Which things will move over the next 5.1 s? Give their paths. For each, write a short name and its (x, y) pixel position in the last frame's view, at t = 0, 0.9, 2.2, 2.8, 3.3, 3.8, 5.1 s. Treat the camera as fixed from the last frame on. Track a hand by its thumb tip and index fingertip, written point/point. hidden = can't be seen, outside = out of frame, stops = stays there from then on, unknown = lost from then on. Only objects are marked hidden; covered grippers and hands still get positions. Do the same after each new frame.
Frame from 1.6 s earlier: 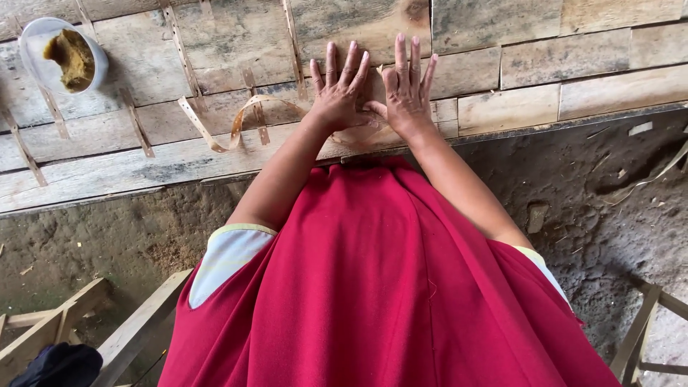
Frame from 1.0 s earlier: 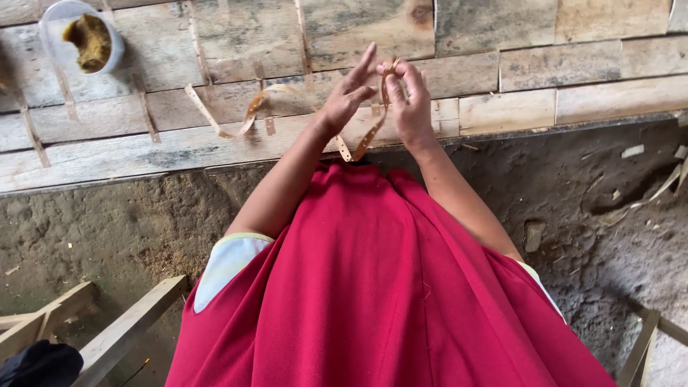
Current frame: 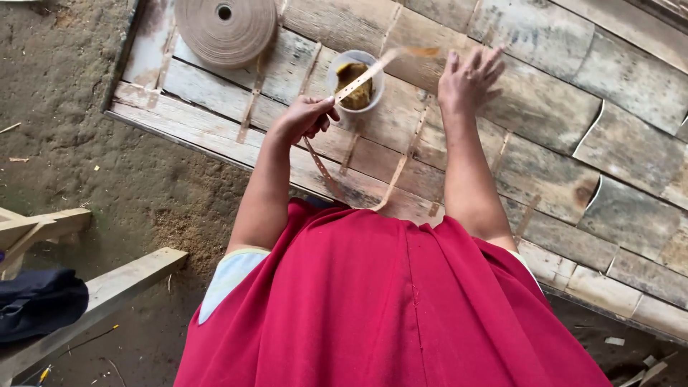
perforated brown paper tape strip: (317, 156) (321, 163) (584, 272) (613, 268) (626, 277) (668, 307) (660, 291)
left hand: (335, 101)/(337, 121) (314, 62)/(334, 85) (628, 247)/(621, 247) outside/(683, 285) (617, 255)/(612, 254) (563, 261)/(575, 256) (592, 304)/(588, 281)
right hand: (455, 50)/(481, 47) (349, 123)/(349, 71) (582, 275)/(570, 264) outside outside (622, 293)/(618, 295) (586, 278)/(584, 276)

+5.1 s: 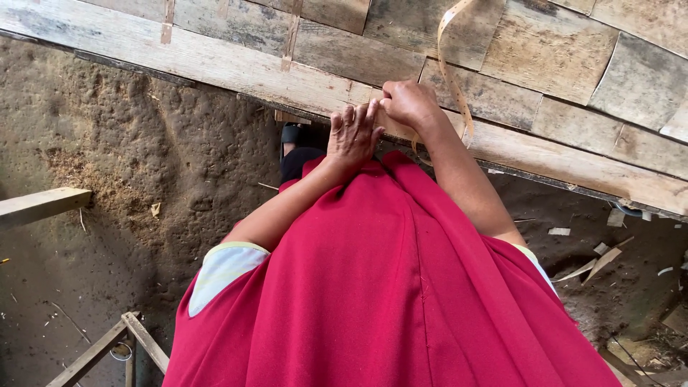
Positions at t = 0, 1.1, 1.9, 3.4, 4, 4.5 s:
perforated brown paper tape strip: (460, 97) (459, 97) (445, 103) (448, 111) (444, 98) (429, 74)
left hand: (383, 129)/(374, 100) (367, 127)/(364, 108) (385, 106)/(367, 66) (372, 134)/(376, 109) (379, 131)/(380, 110) (397, 121)/(392, 74)
right hand: (383, 101)/(387, 103) (375, 105)/(397, 91) (390, 86)/(381, 81) (375, 114)/(377, 116) (400, 84)/(406, 89) (404, 85)/(403, 72)

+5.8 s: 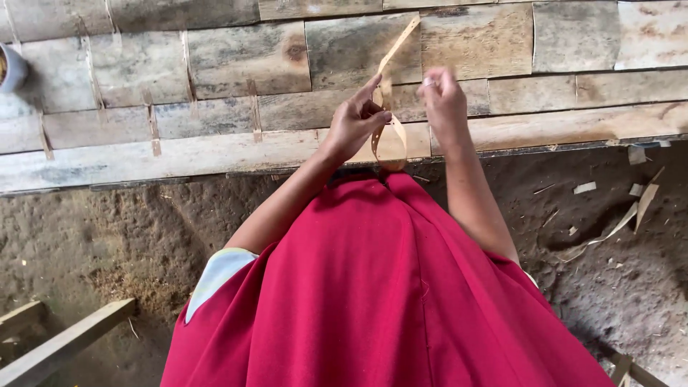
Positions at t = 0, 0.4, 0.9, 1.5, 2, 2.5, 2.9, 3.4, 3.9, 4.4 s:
perforated brown paper tape strip: (393, 124) (403, 120) (507, 127) (506, 101) (507, 99) (513, 100) (517, 103) (508, 105) (522, 100) (484, 102)
left hand: (389, 115)/(379, 74) (402, 115)/(377, 71) (417, 142)/(414, 141) (422, 149)/(417, 143) (425, 141)/(420, 137) (444, 155)/(442, 136) (445, 154)/(442, 136) (440, 153)/(431, 145) (443, 128)/(436, 102) (456, 150)/(483, 126)
right hand: (430, 80)/(424, 80) (412, 89)/(412, 90) (498, 75)/(497, 78) (436, 135)/(437, 135) (436, 132)/(438, 133) (443, 131)/(442, 131) (450, 123)/(450, 123) (446, 132)/(459, 124) (458, 122)/(462, 101) (519, 69)/(530, 57)

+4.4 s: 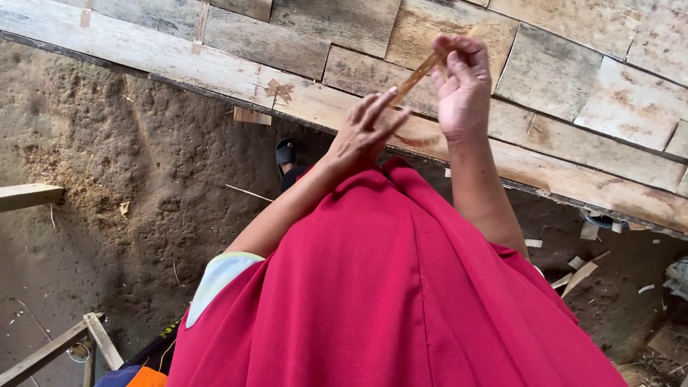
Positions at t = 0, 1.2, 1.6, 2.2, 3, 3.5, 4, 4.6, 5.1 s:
perforated brown paper tape strip: (411, 86) (465, 121) (465, 126) (469, 125) (476, 106) (460, 104) (409, 92) (189, 59) (26, 39)
left hand: (381, 134)/(407, 114) (356, 107)/(353, 59) (370, 146)/(367, 115) (381, 146)/(379, 121) (377, 151)/(380, 131) (421, 102)/(435, 72) (392, 96)/(400, 36) (190, 59)/(224, 75) (13, 2)/(58, 24)
right hand: (448, 59)/(456, 47) (386, 115)/(385, 120) (383, 133)/(382, 138) (390, 133)/(388, 142) (418, 103)/(420, 106) (456, 69)/(459, 72) (419, 54)/(412, 41) (231, 4)/outside outside

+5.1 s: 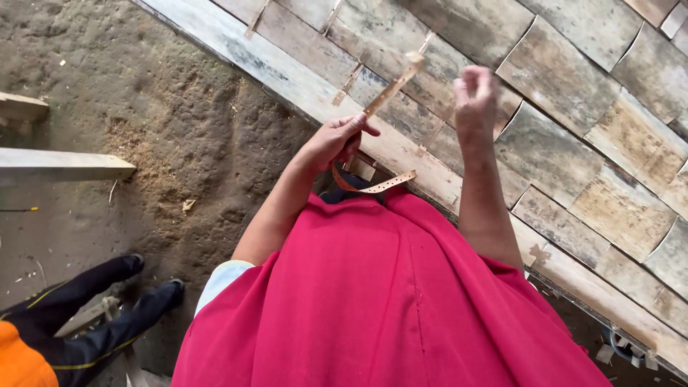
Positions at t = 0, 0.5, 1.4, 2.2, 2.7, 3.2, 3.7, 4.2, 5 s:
perforated brown paper tape strip: (349, 140) (331, 28) outside outside (386, 23) (366, 6) outside outside outside
left hand: (364, 117)/(378, 135) (316, 35)/(331, 57) outside outside (364, 23)/(382, 47) outside outside outside outside
right hand: (459, 81)/(462, 74) outside outside outside outside (384, 43)/(386, 43) outside outside outside

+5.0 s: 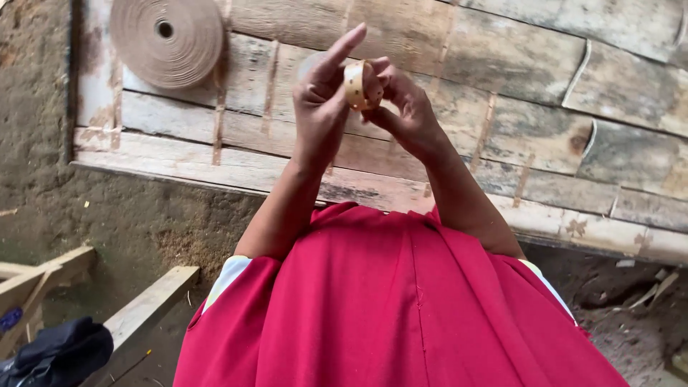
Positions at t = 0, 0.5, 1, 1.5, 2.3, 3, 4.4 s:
perforated brown paper tape strip: (359, 86) (538, 151) (628, 124) (597, 36) (551, 37) (553, 40) (555, 52)
left hand: (368, 73)/(360, 31) (539, 113)/(539, 110) (639, 55)/(630, 55) outside outside outside (562, 15)/outside
right hand: (363, 109)/(372, 98) (549, 157)/(549, 168) (638, 134)/(627, 147) (614, 29)/(597, 38) (559, 13)/(556, 21) (558, 11)/(554, 20) (558, 20)/(554, 31)

